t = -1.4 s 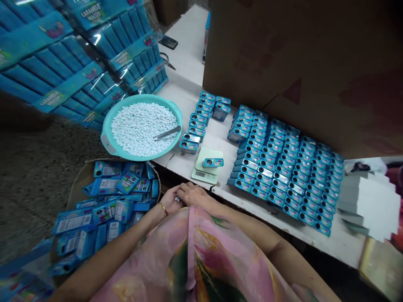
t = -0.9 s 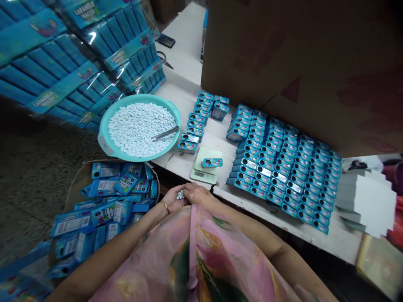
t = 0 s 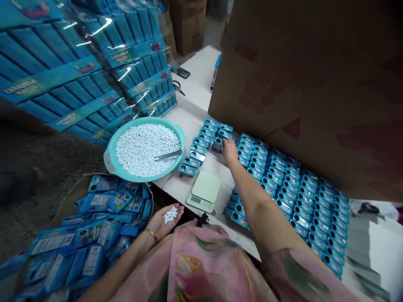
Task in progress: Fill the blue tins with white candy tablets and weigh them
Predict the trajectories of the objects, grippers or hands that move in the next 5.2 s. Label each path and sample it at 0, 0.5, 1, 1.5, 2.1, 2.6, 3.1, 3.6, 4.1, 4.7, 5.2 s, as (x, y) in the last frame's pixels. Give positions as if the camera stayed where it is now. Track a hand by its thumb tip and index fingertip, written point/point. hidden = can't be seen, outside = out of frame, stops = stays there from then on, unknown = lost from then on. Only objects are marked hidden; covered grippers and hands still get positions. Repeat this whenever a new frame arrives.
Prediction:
blue candy tin: hidden (239, 159) (213, 187) (208, 193) stops
handful of white candy tablets: (171, 215) (176, 211) (173, 219) (177, 225) (182, 219) (186, 202) (171, 207) (174, 227) (192, 201) (186, 224) (186, 228)
left hand: (174, 207)/(177, 204) (179, 205)/(182, 203) (177, 211)/(181, 209) (182, 218)/(187, 212) (188, 213)/(194, 206) (193, 198)/(199, 190) (176, 200)/(183, 196) (184, 211)/(186, 216) (196, 192)/(202, 192) (195, 209)/(201, 211) (196, 216)/(200, 219)
right hand: (224, 146)/(223, 140) (240, 165)/(239, 162) (222, 189)/(218, 186) (186, 223)/(184, 214) (192, 215)/(186, 209) (210, 191)/(205, 187) (225, 196)/(220, 192) (180, 229)/(176, 224) (207, 197)/(203, 192) (192, 230)/(188, 220) (195, 229)/(191, 225)

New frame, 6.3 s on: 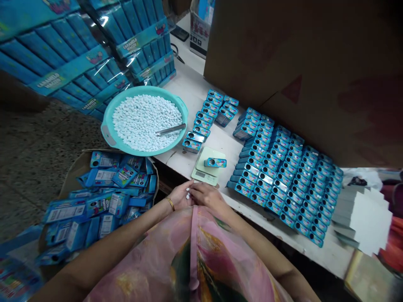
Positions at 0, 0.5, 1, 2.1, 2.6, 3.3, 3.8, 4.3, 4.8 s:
blue candy tin: (215, 163) (215, 163) (215, 163) (215, 163) (215, 163) (215, 162) (221, 128) (224, 118) (224, 118)
blue candy tin: hidden hidden hidden hidden hidden hidden hidden (243, 129) (212, 157)
handful of white candy tablets: (188, 194) (188, 199) (194, 186) (168, 187) hidden hidden hidden hidden hidden
left hand: (194, 180)/(197, 185) (196, 182)/(198, 190) (200, 170)/(204, 176) (171, 183)/(172, 181) (184, 171)/(182, 168) (182, 176)/(180, 174) (175, 173)/(174, 171) (177, 175)/(175, 173) (178, 179)/(178, 176)
right hand: (195, 196)/(190, 192) (191, 198)/(188, 193) (200, 183)/(195, 179) (235, 174)/(232, 170) (228, 171)/(227, 164) (218, 168)/(219, 152) (223, 135)/(224, 126) (244, 132)/(243, 129) (218, 162)/(213, 161)

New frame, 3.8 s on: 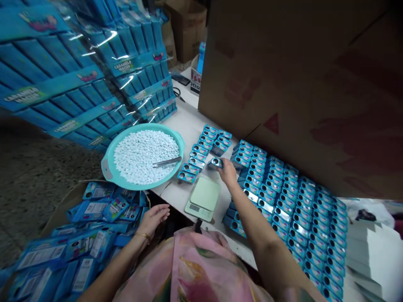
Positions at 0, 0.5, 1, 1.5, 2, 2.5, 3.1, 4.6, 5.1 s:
blue candy tin: (217, 163) (220, 152) stops
blue candy tin: hidden (238, 162) (207, 192) (210, 198) (210, 198) (210, 198) (209, 197) (217, 159) (217, 159)
left hand: (169, 210)/(168, 207) (171, 212)/(170, 209) (172, 216)/(172, 213) (165, 215)/(165, 210) (162, 193)/(162, 188) (166, 194)/(164, 190) (166, 197)/(164, 195) (156, 204)/(155, 201) (151, 208)/(150, 205)
right hand: (219, 168)/(219, 160) (239, 166)/(238, 162) (213, 198)/(208, 197) (234, 204)/(230, 199) (230, 209)/(227, 204) (214, 205)/(215, 189) (212, 204)/(210, 191) (212, 201)/(209, 194) (233, 205)/(229, 199)

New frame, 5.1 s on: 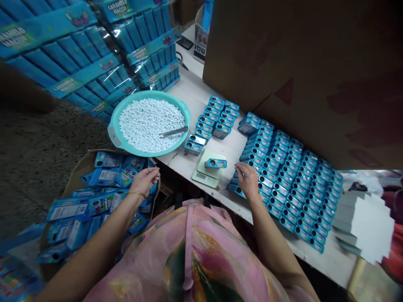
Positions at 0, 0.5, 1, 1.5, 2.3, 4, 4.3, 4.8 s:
blue candy tin: (216, 164) (216, 164) (216, 164) (216, 164) (216, 164) (216, 164) (214, 161) (220, 133)
handful of white candy tablets: hidden hidden hidden (139, 133) (186, 170) (183, 195) (182, 193) (177, 192)
left hand: (159, 171)/(158, 169) (161, 140)/(151, 133) unknown
right hand: (238, 169)/(234, 165) (238, 177)/(234, 173) (233, 176)/(229, 172) (185, 173)/(180, 171) (190, 169)/(187, 167) unknown

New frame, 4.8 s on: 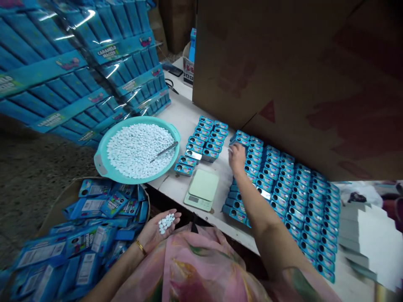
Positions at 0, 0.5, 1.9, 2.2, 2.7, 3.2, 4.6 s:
blue candy tin: hidden (229, 161) (204, 192) stops
handful of white candy tablets: (166, 223) (167, 220) (182, 218) (188, 202) (167, 209) (160, 221) (176, 210)
left hand: (170, 214)/(173, 210) (171, 211)/(174, 207) (188, 208)/(191, 206) (193, 195)/(198, 192) (172, 201)/(177, 196) (165, 212)/(170, 206) (180, 200)/(182, 201)
right hand: (229, 150)/(227, 146) (236, 165)/(232, 161) (192, 215)/(188, 210) (206, 194)/(201, 191) (219, 190)/(215, 187) (217, 194)/(214, 191) (211, 190)/(208, 184)

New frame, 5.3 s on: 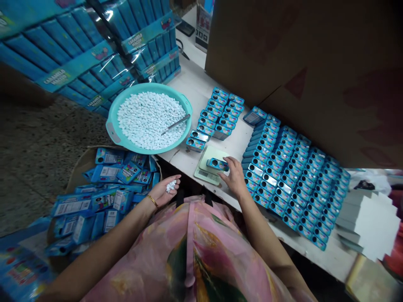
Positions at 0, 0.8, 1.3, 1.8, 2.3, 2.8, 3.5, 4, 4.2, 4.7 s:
blue candy tin: (218, 164) (217, 164) (207, 167) (210, 168) (224, 137) (220, 137) stops
blue candy tin: (258, 113) (258, 113) (258, 113) (258, 113) (258, 113) (258, 113) (244, 151) (226, 171) (228, 171) (230, 173)
handful of white candy tablets: (171, 185) (179, 179) (190, 170) (192, 170) (175, 175) (176, 176) (189, 167) (190, 170) (190, 172) (179, 171)
left hand: (176, 179)/(180, 176) (181, 172)/(185, 171) (192, 160)/(197, 160) (193, 161)/(198, 162) (177, 167)/(180, 166) (178, 169)/(181, 167) (194, 162)/(194, 160) (206, 165)/(207, 161) (195, 166)/(198, 165) (183, 165)/(185, 162)
right hand: (222, 171)/(224, 158) (220, 169)/(220, 160) (212, 174)/(209, 162) (214, 174)/(212, 162) (226, 142)/(227, 133) (256, 132)/(258, 125) (252, 157)/(254, 145) (231, 178)/(233, 166) (232, 177)/(234, 165) (253, 180)/(251, 173)

